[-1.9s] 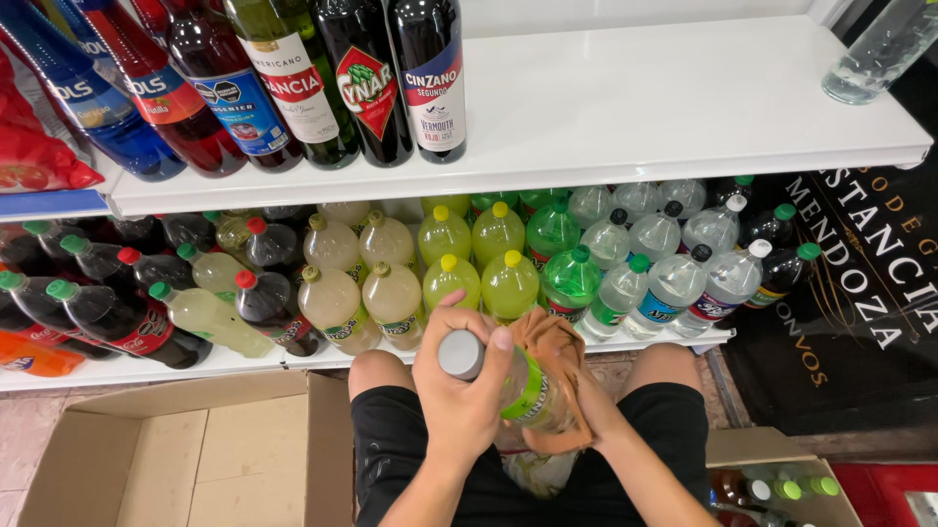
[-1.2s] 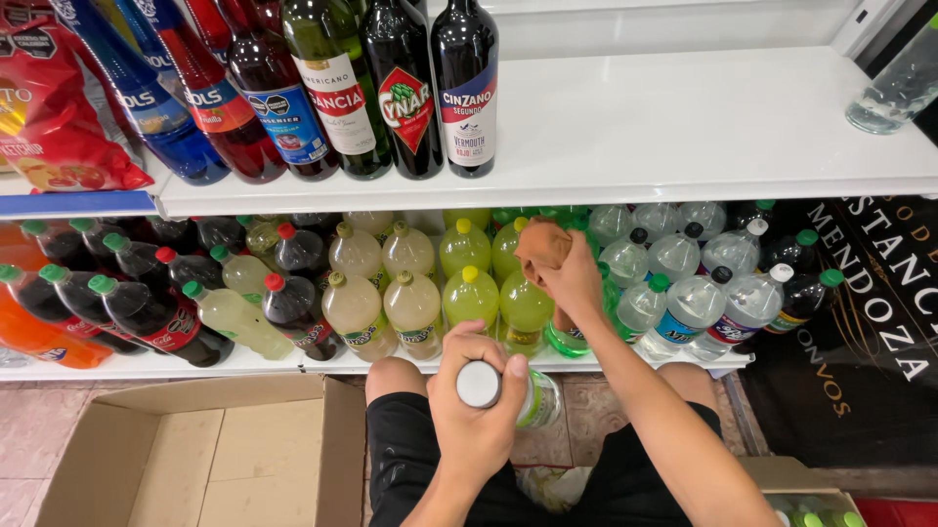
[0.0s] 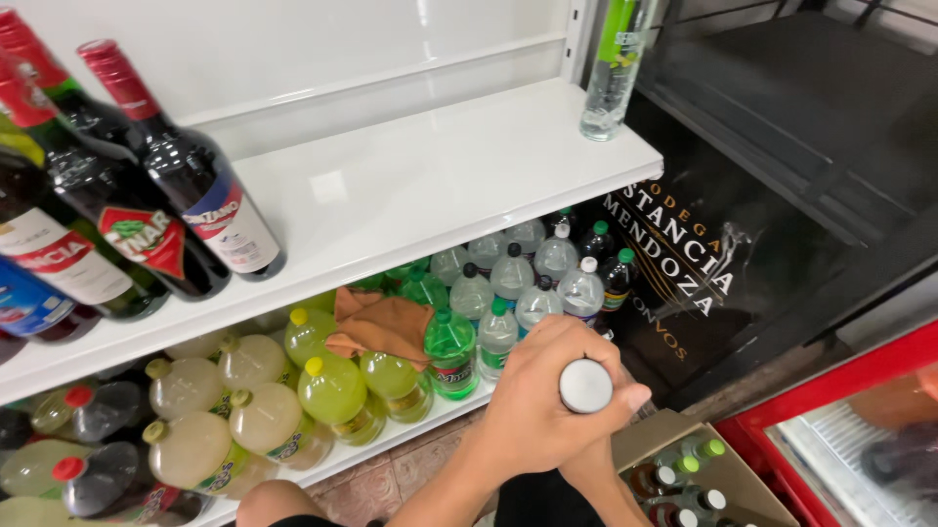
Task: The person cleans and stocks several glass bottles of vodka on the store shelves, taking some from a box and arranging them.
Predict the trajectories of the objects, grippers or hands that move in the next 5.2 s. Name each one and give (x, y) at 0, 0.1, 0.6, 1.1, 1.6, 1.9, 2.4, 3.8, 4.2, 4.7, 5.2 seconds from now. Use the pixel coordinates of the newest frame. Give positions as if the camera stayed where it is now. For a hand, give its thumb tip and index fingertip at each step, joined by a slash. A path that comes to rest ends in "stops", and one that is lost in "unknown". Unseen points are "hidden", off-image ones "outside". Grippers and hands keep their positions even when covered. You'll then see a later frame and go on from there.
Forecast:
green-label vodka bottle: (586, 389) (617, 363) (704, 135) (684, 64) (662, 70) (661, 71) (662, 70) (659, 71) (659, 72) (627, 143) (627, 143)
left hand: (646, 397)/(612, 397) (678, 398)/(664, 311) (484, 227)/(462, 211) (492, 256)/(464, 216) (495, 264)/(462, 215) (493, 265)/(462, 215) (494, 266)/(463, 216) (494, 267)/(461, 218) stops
right hand: (571, 387)/(573, 397) (579, 381)/(596, 367) (630, 204)/(692, 166) (626, 126)/(681, 90) (617, 126)/(674, 91) (614, 125)/(674, 94) (614, 130)/(667, 97) (614, 171)/(650, 137) (614, 171)/(645, 143) (641, 203)/(680, 179) (735, 509)/(730, 513)

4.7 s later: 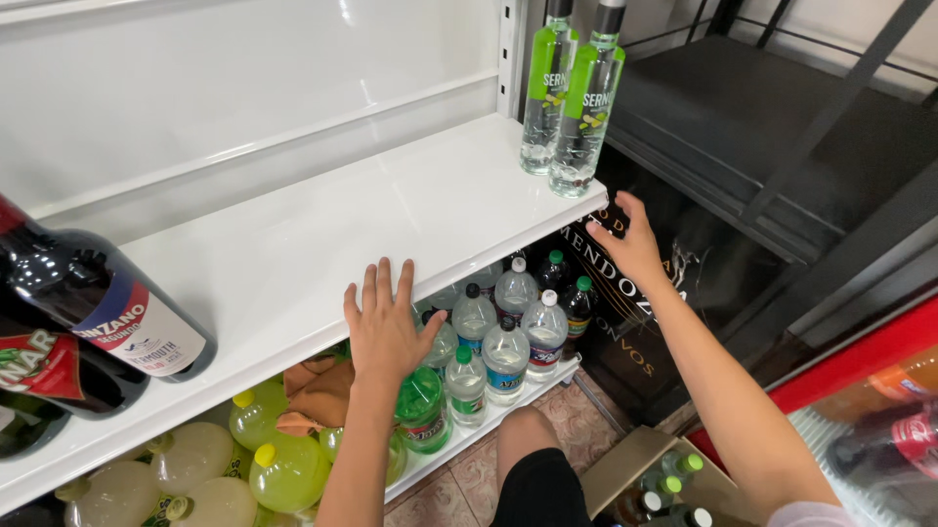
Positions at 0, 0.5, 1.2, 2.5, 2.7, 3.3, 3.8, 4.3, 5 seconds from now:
orange cleaning cloth: (317, 394) (317, 394) (317, 394) (317, 394) (317, 394) (317, 394) (317, 394) (305, 388) (356, 380)
black-label vodka bottle: hidden outside outside (771, 513) (829, 511) outside outside outside outside
left hand: (448, 320)/(409, 271) (445, 327)/(411, 279) (613, 505)/(604, 480) (608, 514)/(605, 506) (611, 514)/(611, 512) outside/(611, 518) outside outside outside
right hand: (589, 236)/(622, 208) outside outside outside (855, 512)/outside (757, 454)/(758, 450) (470, 459)/(467, 464) (293, 437)/(316, 388) (361, 374)/(354, 364)

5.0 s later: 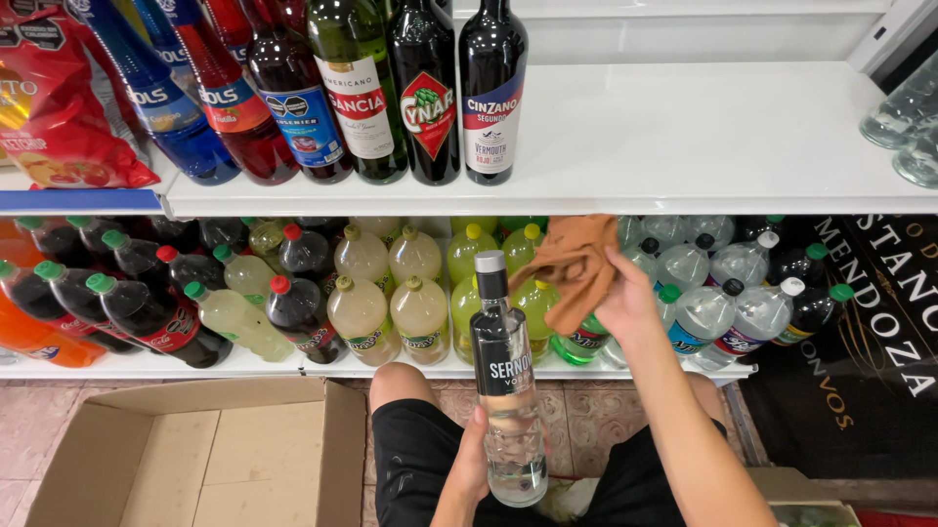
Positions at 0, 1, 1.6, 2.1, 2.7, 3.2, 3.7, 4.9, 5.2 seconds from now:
orange cleaning cloth: (575, 266) (608, 390) (651, 364) (626, 430) (622, 481) (598, 460) (652, 488) (622, 388) (646, 423)
black-label vodka bottle: (506, 388) (610, 379) (645, 403) (601, 366) (581, 430) (587, 404) (595, 443) (627, 446) (623, 452)
left hand: (484, 415)/(536, 418) (609, 417)/(609, 390) (614, 445)/(617, 405) (554, 416)/(570, 362) (613, 324)/(616, 299) (583, 303)/(572, 307) (590, 303)/(595, 307) (637, 354)/(607, 367) (628, 358)/(601, 373)
right hand: (605, 258)/(596, 249) (606, 388)/(649, 334) (650, 351)/(692, 314) (590, 448)/(629, 394) (622, 480)/(628, 469) (581, 492)/(619, 393) (659, 488)/(647, 453) (628, 398)/(596, 389) (605, 417)/(585, 415)

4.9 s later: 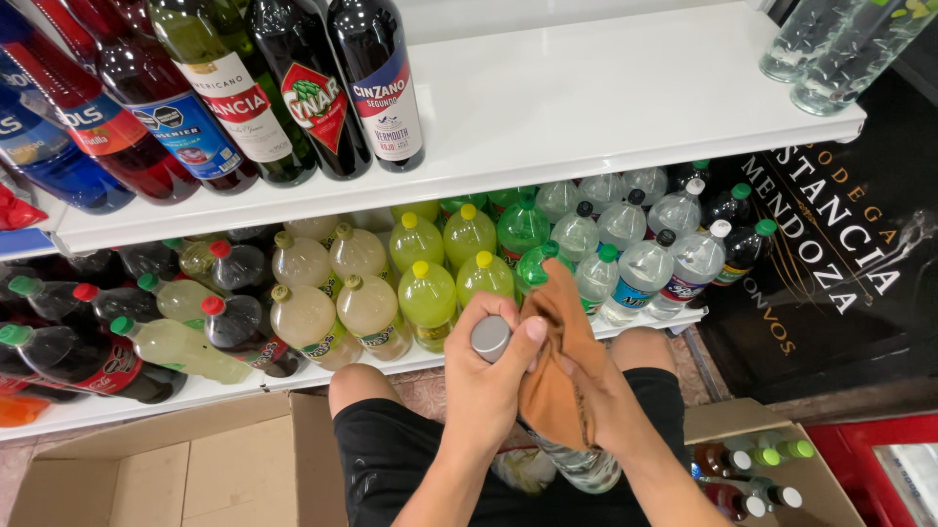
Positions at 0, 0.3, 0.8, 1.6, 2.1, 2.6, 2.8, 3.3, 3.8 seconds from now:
orange cleaning cloth: (557, 359) (589, 388) (557, 374) (471, 269) stops
black-label vodka bottle: (554, 417) (555, 423) (522, 396) (468, 380) (717, 313) (843, 131) (885, 31) outside outside
left hand: (544, 328)/(520, 344) (533, 333)/(512, 352) (504, 365)/(486, 383) (480, 330)/(462, 347) (763, 299)/(725, 301) (674, 166)/(647, 138) (590, 179)/(560, 154) (583, 208)/(555, 169) (585, 217)/(555, 170)
right hand: (556, 370)/(529, 365) (546, 390)/(529, 391) (542, 362)/(539, 363) (487, 288)/(482, 279) (626, 338)/(632, 322) (694, 217)/(745, 182) (733, 135)/(788, 102) (746, 75)/(816, 40) (740, 78)/(797, 50)

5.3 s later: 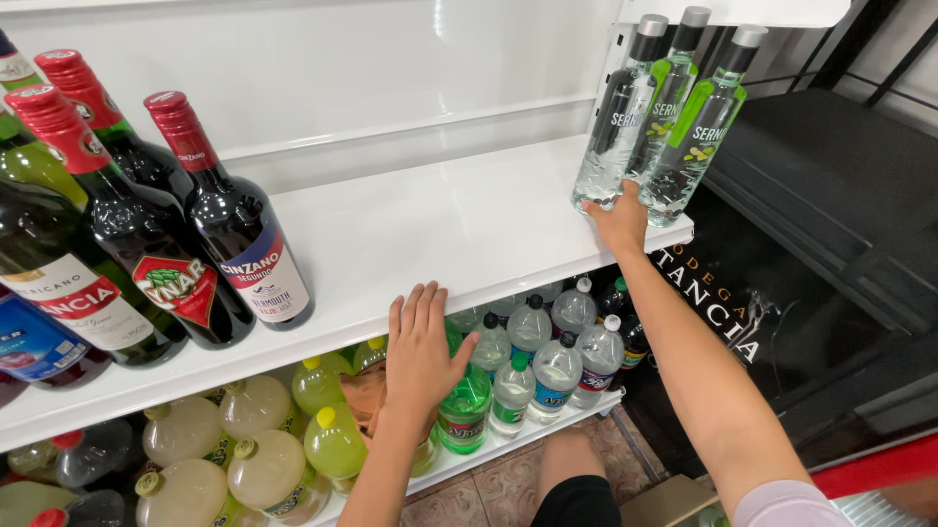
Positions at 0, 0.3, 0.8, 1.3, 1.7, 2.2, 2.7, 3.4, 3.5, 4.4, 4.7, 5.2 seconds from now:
black-label vodka bottle: (617, 126) (616, 126) (615, 122) (615, 121) (593, 186) stops
left hand: (480, 344)/(445, 301) (480, 344)/(445, 302) (481, 346)/(444, 302) (481, 347)/(444, 302) (480, 350)/(444, 301) (524, 407)/(499, 358) outside outside outside outside outside outside
right hand: (587, 210)/(627, 191) (585, 207)/(624, 189) (584, 207)/(621, 191) (585, 205)/(620, 192) (591, 214)/(621, 203) (719, 508)/(720, 499) outside outside outside outside outside (758, 487)/(773, 490)

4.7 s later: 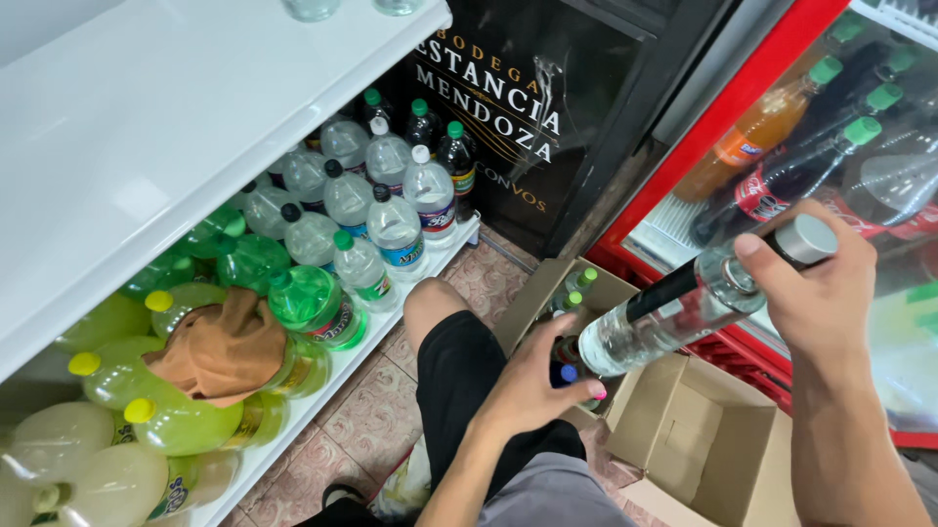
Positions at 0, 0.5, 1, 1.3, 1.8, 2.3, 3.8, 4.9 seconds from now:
orange cleaning cloth: (220, 348) (220, 348) (220, 348) (220, 348) (230, 336) (303, 295) (373, 399) (407, 400)
black-label vodka bottle: (689, 305) (499, 361) (336, 486) outside outside outside outside outside
left hand: (597, 390)/(574, 323) (546, 439)/(527, 369) (427, 519)/(460, 416) outside/(372, 466) outside/(300, 522) outside/(304, 471) outside/(286, 460) outside/(205, 468)
right hand: (741, 245)/(760, 258) (537, 254)/(552, 250) (331, 348)/(317, 331) (216, 379)/(203, 352) (187, 353)/(173, 340) (313, 318)/(250, 300) (332, 509)/(330, 402) (379, 506)/(342, 386)

